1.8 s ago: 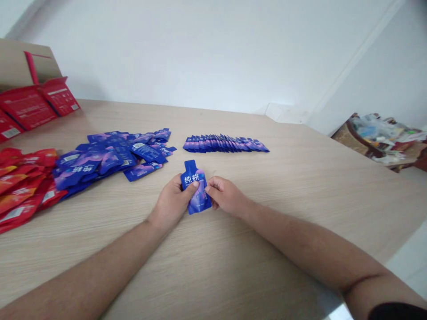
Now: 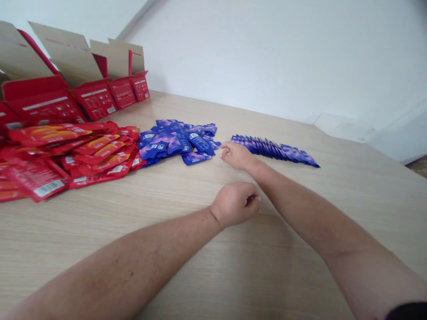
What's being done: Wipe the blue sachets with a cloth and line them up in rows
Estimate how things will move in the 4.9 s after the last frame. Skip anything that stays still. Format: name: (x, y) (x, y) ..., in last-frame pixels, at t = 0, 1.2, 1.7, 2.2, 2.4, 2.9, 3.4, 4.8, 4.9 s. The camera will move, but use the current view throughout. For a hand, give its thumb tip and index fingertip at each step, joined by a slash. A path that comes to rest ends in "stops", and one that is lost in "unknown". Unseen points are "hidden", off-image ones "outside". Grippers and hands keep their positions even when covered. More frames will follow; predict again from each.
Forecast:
blue sachet: (211, 145) (233, 168) (255, 162) (286, 143) (281, 147) (285, 148) hidden hidden hidden
blue sachet: hidden (209, 146) (209, 146) (209, 146) (209, 146) (209, 146) (205, 147) (249, 161) (267, 142)
left hand: (256, 199)/(255, 203) (243, 179)/(241, 180) (251, 184)/(244, 185) (249, 185)/(245, 189) (249, 186)/(245, 189) (252, 198)/(250, 201) (249, 188)/(246, 192) (247, 178)/(239, 173) (248, 181)/(242, 173)
right hand: (221, 155)/(221, 149) (247, 169)/(249, 169) (262, 161)/(262, 165) (286, 137)/(287, 137) (285, 140)/(288, 140) (249, 152)/(246, 148) (213, 152)/(210, 140) (254, 161)/(251, 166) (270, 145)/(268, 150)

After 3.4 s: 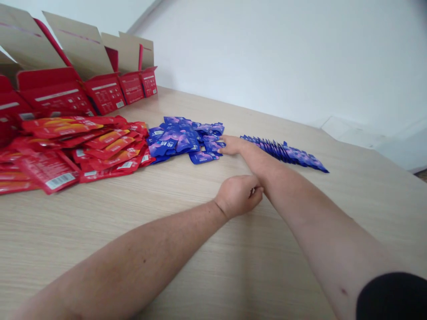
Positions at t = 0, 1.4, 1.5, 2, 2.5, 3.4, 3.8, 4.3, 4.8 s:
blue sachet: (213, 146) (261, 162) (280, 144) (283, 145) (285, 147) (286, 147) (286, 147) (286, 147) hidden
blue sachet: (204, 157) (204, 157) (204, 157) (204, 157) (204, 157) (201, 163) (271, 179) (263, 171) (278, 140)
left hand: (260, 191)/(256, 194) (258, 180)/(249, 174) (258, 183)/(252, 174) (258, 187)/(254, 176) (261, 189)/(257, 181) (277, 208)/(267, 208) (257, 188)/(258, 178) (256, 179)/(249, 179) (254, 186)/(252, 179)
right hand: (220, 152)/(218, 139) (265, 163)/(262, 167) (281, 147)/(278, 152) (284, 142)/(287, 142) (294, 144)/(293, 146) (203, 164)/(211, 165) (266, 176)/(264, 175) (258, 168)/(260, 173) (276, 135)/(280, 136)

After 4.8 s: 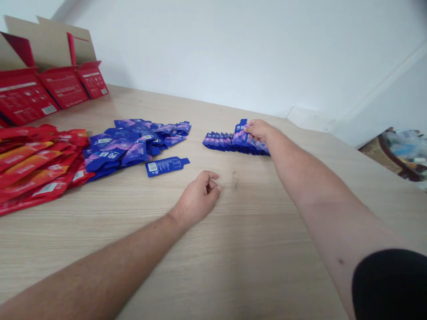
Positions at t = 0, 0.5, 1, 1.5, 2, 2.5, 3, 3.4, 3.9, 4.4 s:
left hand: (218, 187)/(217, 179) (218, 188)/(217, 180) (218, 189)/(218, 180) (219, 189)/(219, 181) (219, 190)/(220, 181) (194, 166)/(195, 163) (229, 147)/(231, 140) (234, 145)/(234, 145) (238, 146)/(238, 147) (189, 145)/(188, 142)

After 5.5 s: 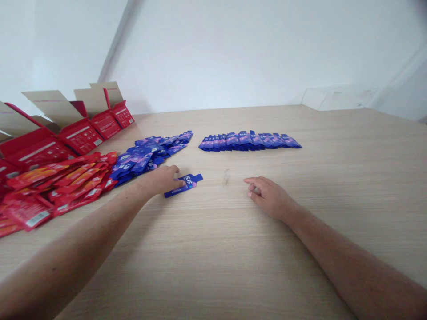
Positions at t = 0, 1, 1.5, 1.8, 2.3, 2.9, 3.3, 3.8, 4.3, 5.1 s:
blue sachet: (183, 184) (216, 139) (219, 139) (220, 139) hidden hidden hidden hidden hidden hidden
blue sachet: hidden hidden hidden hidden hidden (140, 169) (155, 166) (194, 194) (190, 196) (204, 141)
left hand: (185, 183)/(179, 173) (216, 135)/(213, 139) unknown

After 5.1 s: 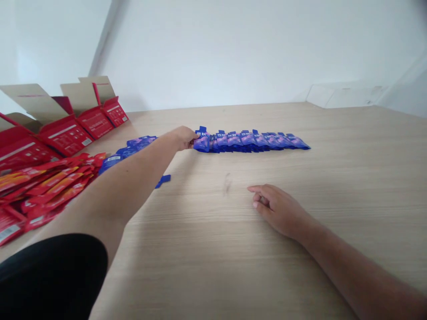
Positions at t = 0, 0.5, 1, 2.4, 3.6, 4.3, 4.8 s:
blue sachet: (202, 141) (211, 140) hidden (210, 145) hidden hidden hidden
blue sachet: hidden hidden hidden (127, 172) (247, 263) (187, 160) (201, 139)
left hand: (203, 136)/(200, 137) (213, 134)/(210, 136) unknown

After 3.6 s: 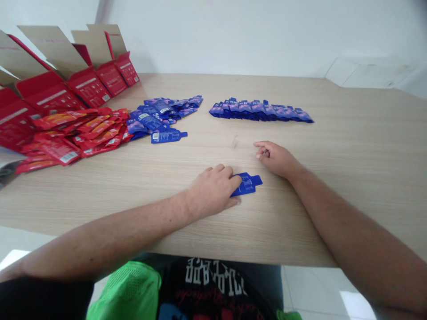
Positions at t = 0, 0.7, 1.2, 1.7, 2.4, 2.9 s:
blue sachet: (244, 185) (202, 116) (213, 103) (218, 105) (218, 107) hidden
left hand: (238, 203)/(235, 185) (197, 113)/(195, 116) (219, 105)/(213, 107) (215, 109)/(210, 113) (194, 107)/(192, 110) (165, 139)/(169, 133)

